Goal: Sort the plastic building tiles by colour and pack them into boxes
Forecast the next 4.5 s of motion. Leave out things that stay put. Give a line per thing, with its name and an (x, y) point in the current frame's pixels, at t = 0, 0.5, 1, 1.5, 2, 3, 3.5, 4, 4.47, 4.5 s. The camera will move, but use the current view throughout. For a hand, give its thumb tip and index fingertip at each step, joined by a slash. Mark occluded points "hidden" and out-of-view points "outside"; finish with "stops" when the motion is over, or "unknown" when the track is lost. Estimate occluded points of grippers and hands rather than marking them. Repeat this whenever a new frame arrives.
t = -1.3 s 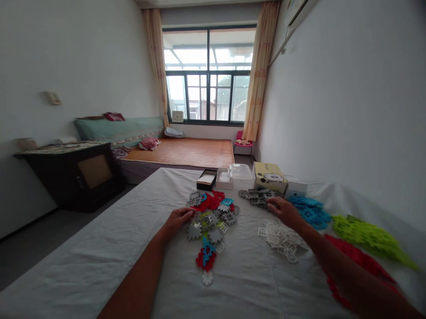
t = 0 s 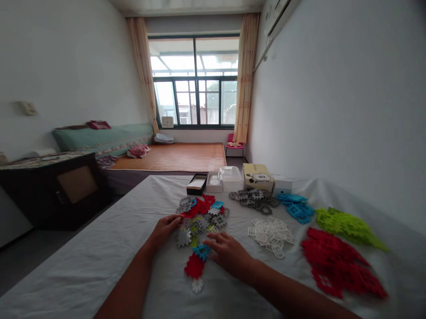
blue openwork tile: (202, 252) (255, 203) hidden hidden hidden hidden hidden hidden hidden hidden
blue openwork tile: (217, 206) (217, 206) (217, 206) (214, 208) (247, 206) hidden hidden hidden hidden hidden
small red tile: (222, 211) (222, 211) (222, 211) (222, 211) (222, 211) (216, 217) (216, 225) (336, 229) hidden hidden
right hand: (211, 258)/(204, 245) (263, 207)/(261, 206) (268, 196)/(266, 194) (219, 212)/(214, 208) (252, 206)/(251, 202) (223, 225)/(213, 215) (220, 228)/(220, 227) (335, 228)/(329, 226) (239, 238)/(234, 232) (233, 237)/(228, 231)

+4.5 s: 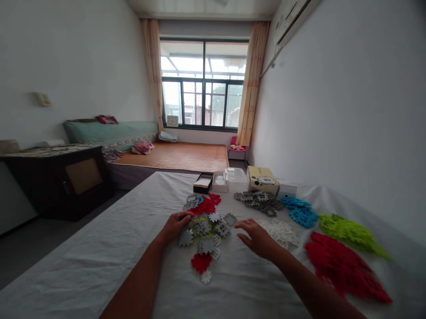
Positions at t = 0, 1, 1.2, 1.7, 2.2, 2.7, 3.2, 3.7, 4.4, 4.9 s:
red triangular tile: hidden hidden hidden (251, 234) (251, 234) (247, 232) (342, 249) hidden hidden hidden
red openwork tile: hidden hidden hidden (265, 237) (328, 241) hidden hidden hidden hidden hidden
red square window tile: hidden (209, 214) (212, 222) (227, 226) (227, 226) (227, 226) (227, 226) (227, 226) (229, 225) (230, 223)
right hand: (240, 233)/(235, 227) (217, 214)/(214, 210) (219, 224)/(216, 218) (273, 240)/(268, 235) (322, 238)/(318, 232) (255, 237)/(246, 233) (348, 254)/(341, 244) (243, 238)/(238, 226) (232, 228)/(224, 219) (233, 227)/(226, 217)

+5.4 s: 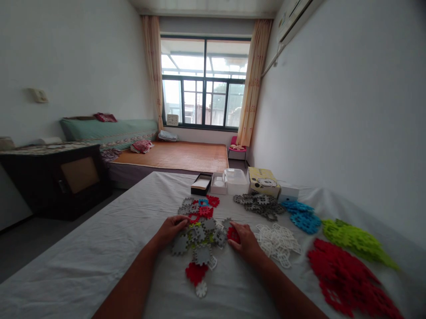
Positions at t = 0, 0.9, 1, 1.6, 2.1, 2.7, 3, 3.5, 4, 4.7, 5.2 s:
red square window tile: (233, 234) (300, 226) (326, 228) (344, 239) (349, 240) (356, 241) (342, 244) hidden hidden hidden hidden
grey toothed tile: hidden hidden hidden hidden hidden hidden (221, 238) (219, 240) (223, 241) (250, 206) hidden
right hand: (232, 242)/(230, 223) (294, 231)/(293, 220) (320, 230)/(320, 223) (339, 240)/(339, 234) unknown

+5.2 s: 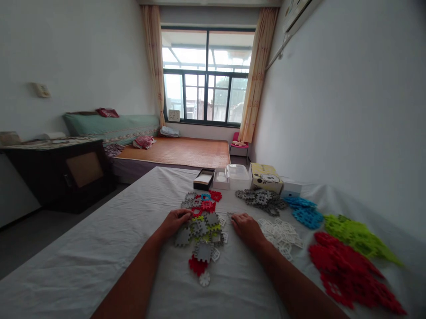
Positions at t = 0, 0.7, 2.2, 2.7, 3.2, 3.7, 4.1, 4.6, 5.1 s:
grey square tile: (233, 217) (254, 197) hidden hidden hidden hidden hidden hidden hidden
dark grey toothed tile: (216, 237) (216, 237) (231, 234) (237, 231) (237, 221) (249, 200) (249, 202) (255, 196) hidden
right hand: (234, 221)/(232, 220) (252, 198)/(252, 192) (233, 243)/(227, 227) (234, 236)/(234, 227) (236, 227)/(235, 218) (246, 202)/(247, 198) (248, 206)/(247, 197) (252, 195)/(254, 190) (212, 229)/(206, 218)

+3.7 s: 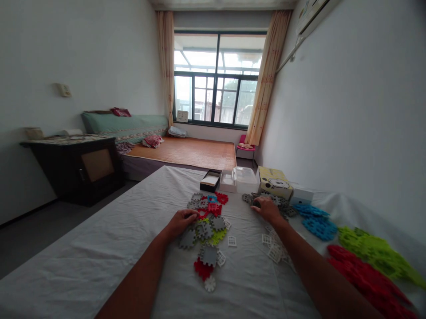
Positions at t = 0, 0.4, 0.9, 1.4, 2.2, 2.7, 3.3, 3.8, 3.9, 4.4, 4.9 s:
grey toothed tile: (218, 223) (218, 223) (218, 223) (219, 224) (267, 196) hidden hidden hidden hidden hidden hidden
grey tile with pale centre: hidden hidden hidden hidden hidden hidden (230, 241) (228, 243) (226, 246) (238, 237) (248, 225)
left hand: (198, 216)/(200, 217) (198, 216)/(200, 217) (198, 216)/(201, 217) (198, 217)/(201, 217) (199, 216)/(201, 216) (198, 217)/(200, 217) (190, 209)/(192, 210) (196, 219)/(197, 219) (195, 219)/(196, 219) (196, 220)/(197, 224) (197, 221)/(198, 225)
right hand: (253, 206)/(254, 202) (255, 210)/(254, 201) (260, 199)/(262, 195) (218, 231)/(212, 220) (264, 195)/(264, 190) (221, 248)/(214, 231) (236, 250)/(228, 238) (235, 248)/(230, 231) (231, 251)/(225, 238) (246, 237)/(243, 232) (255, 220)/(254, 216)

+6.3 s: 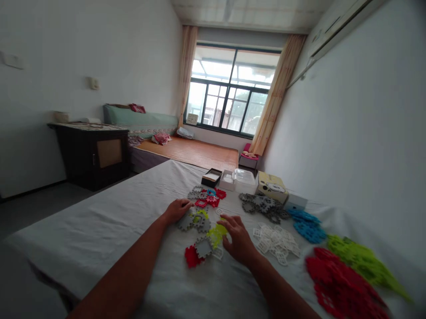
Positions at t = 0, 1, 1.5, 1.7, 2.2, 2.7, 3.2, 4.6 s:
lime green square tile: (218, 234) (280, 264) (278, 258) (291, 258) (348, 244) hidden hidden hidden
white arched window tile: (222, 216) (222, 216) (222, 216) (222, 216) (222, 216) (222, 216) (221, 214) (259, 218)

